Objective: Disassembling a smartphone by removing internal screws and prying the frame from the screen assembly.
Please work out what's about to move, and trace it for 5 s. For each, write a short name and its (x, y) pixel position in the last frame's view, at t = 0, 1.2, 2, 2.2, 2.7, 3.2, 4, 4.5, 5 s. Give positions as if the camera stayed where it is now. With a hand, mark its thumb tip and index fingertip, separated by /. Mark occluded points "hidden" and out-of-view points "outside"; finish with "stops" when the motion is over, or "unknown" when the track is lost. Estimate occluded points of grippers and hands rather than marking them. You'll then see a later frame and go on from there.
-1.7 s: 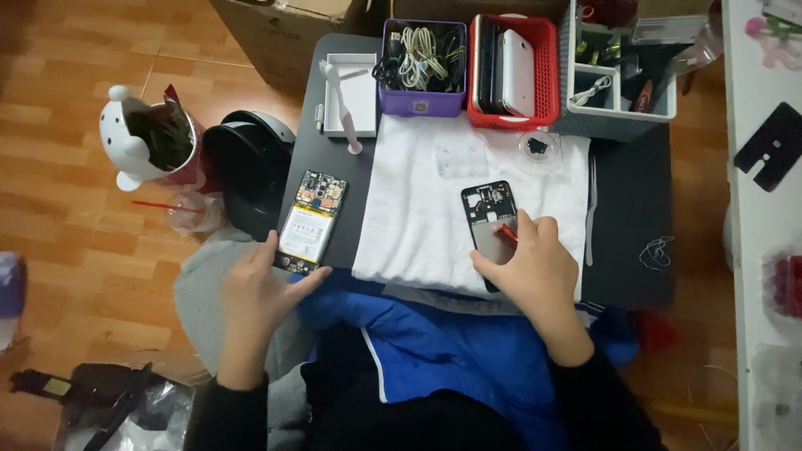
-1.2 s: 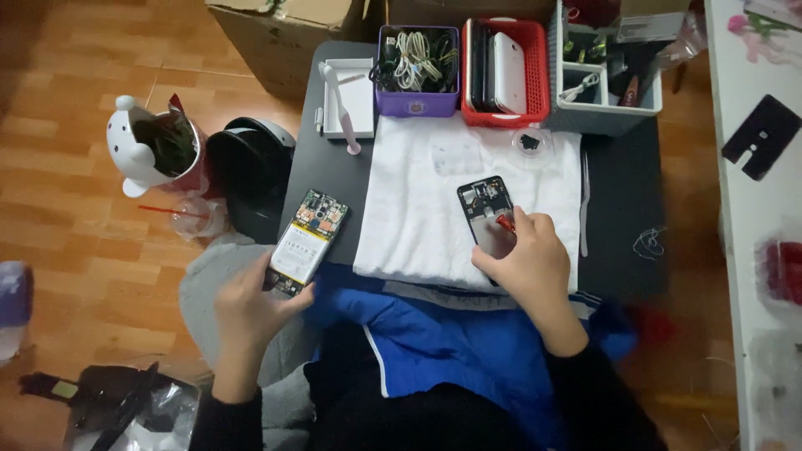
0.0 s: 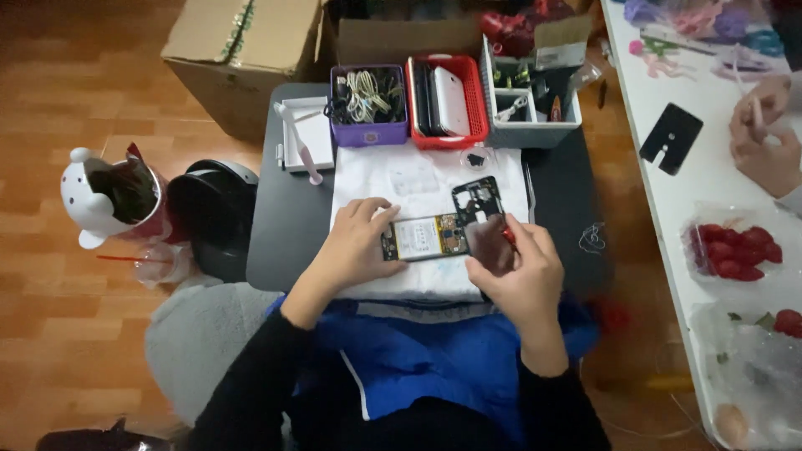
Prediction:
smartphone screen assembly with battery: (426, 237) (431, 235) (437, 236) (437, 236) (437, 235) (432, 235) (433, 234) (435, 227) (439, 225)
black smartphone inner frame: (484, 225) (435, 232) (439, 234) (439, 233) (438, 233) (432, 233) (433, 231) (435, 225) (439, 223)
red precision screwdriver: (509, 236) (542, 248) (530, 246) (528, 255) (515, 209) (504, 206) stops
left hand: (399, 268)/(398, 209) (434, 261)/(439, 220) (442, 265)/(444, 225) (444, 263)/(446, 225) (444, 261)/(447, 227) (437, 260)/(446, 226) (436, 252)/(452, 227) (426, 243)/(437, 216) (417, 236)/(432, 221)
right hand: (465, 260)/(506, 218) (526, 267)/(524, 234) (520, 254)/(508, 240) (531, 249)/(511, 234) (514, 236)/(504, 209) (481, 253)/(478, 241) (476, 251)/(478, 239) (487, 227)/(478, 225) (486, 218)/(476, 222)

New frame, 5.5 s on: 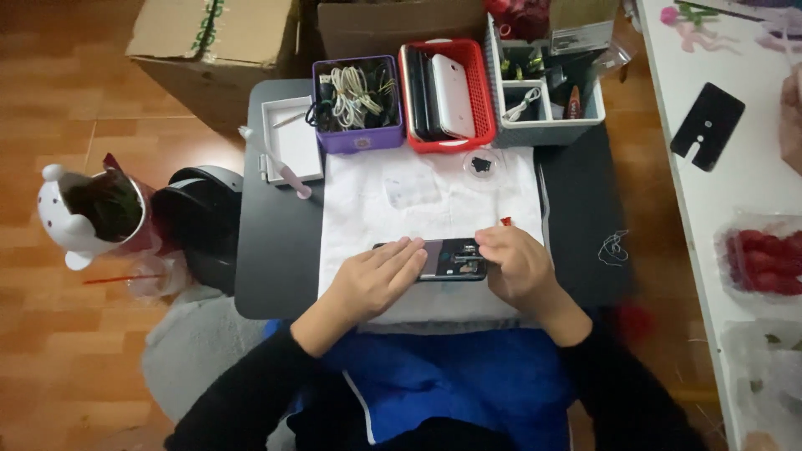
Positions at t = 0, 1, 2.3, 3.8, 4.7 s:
smartphone screen assembly with battery: (432, 262) (428, 243) (433, 252) (415, 258) (430, 252)
black smartphone inner frame: (432, 259) (425, 240) (433, 251) (415, 257) (430, 250)
left hand: (418, 269)/(428, 255) (406, 254)/(417, 258) (372, 263)/(394, 253) (385, 257)/(387, 254) (401, 275)/(396, 263)
right hand: (484, 241)/(478, 245) (433, 257)/(441, 249) (462, 251)/(465, 244) (430, 252)/(415, 264) (424, 276)/(421, 280)

